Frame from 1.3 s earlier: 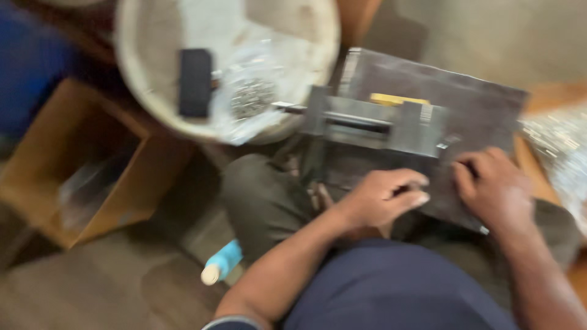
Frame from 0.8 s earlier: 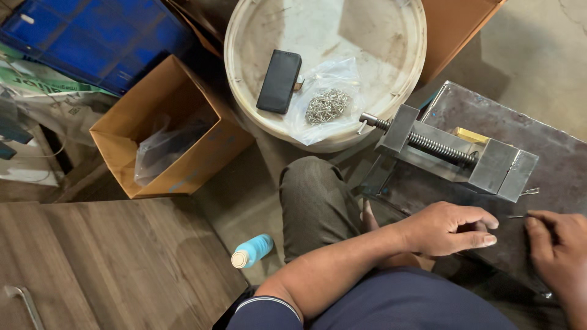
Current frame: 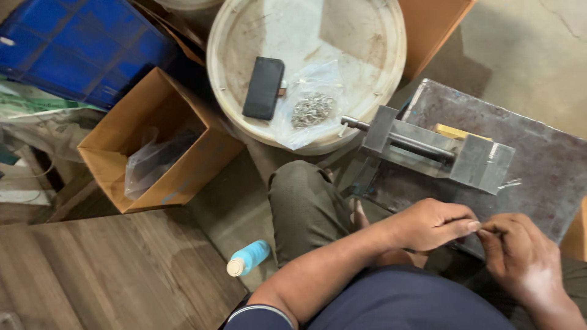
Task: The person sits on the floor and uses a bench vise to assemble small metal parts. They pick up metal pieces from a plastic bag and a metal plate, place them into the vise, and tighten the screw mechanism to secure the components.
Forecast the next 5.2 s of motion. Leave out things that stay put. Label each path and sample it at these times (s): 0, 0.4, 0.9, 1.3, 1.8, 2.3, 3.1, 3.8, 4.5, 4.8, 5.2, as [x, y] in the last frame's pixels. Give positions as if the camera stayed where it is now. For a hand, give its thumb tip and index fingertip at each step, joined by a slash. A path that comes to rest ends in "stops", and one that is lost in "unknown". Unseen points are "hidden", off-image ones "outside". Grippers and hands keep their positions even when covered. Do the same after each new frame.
small silver metal pin: [480, 228] [464, 221] [491, 162] [489, 160] hidden hidden hidden hidden hidden hidden hidden
small silver metal pin: hidden [501, 185] [501, 185] [501, 185] [501, 185] [502, 185] [474, 226] [478, 206] [489, 163] [489, 163] hidden
left hand: [475, 227]/[475, 230] [456, 217]/[454, 232] [461, 220]/[464, 224] [466, 224]/[467, 226] [465, 223]/[465, 224] [465, 228]/[464, 224] [469, 225]/[472, 222] [464, 219]/[469, 223] [470, 228]/[472, 225] stops
right hand: [478, 229]/[488, 226] [470, 226]/[473, 218] [504, 172]/[509, 166] [498, 166]/[500, 157] [528, 163]/[530, 156] [498, 197]/[502, 189] [484, 225]/[476, 226] [489, 210]/[495, 204] [499, 168]/[503, 163] [497, 171]/[500, 163] [507, 172]/[510, 162]

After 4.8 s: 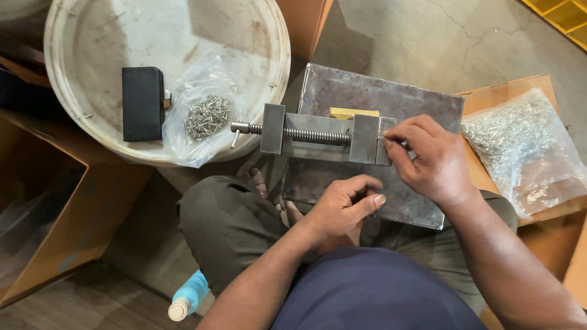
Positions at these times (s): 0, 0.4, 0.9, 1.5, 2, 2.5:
small silver metal pin: [404, 146] [404, 146] [404, 146] [412, 147] [381, 188] [389, 145]
right hand: [389, 142]/[390, 135] [398, 141]/[398, 130] [421, 147]/[424, 141] [412, 148]/[416, 148] [385, 189]/[388, 184] [398, 149]/[401, 145]

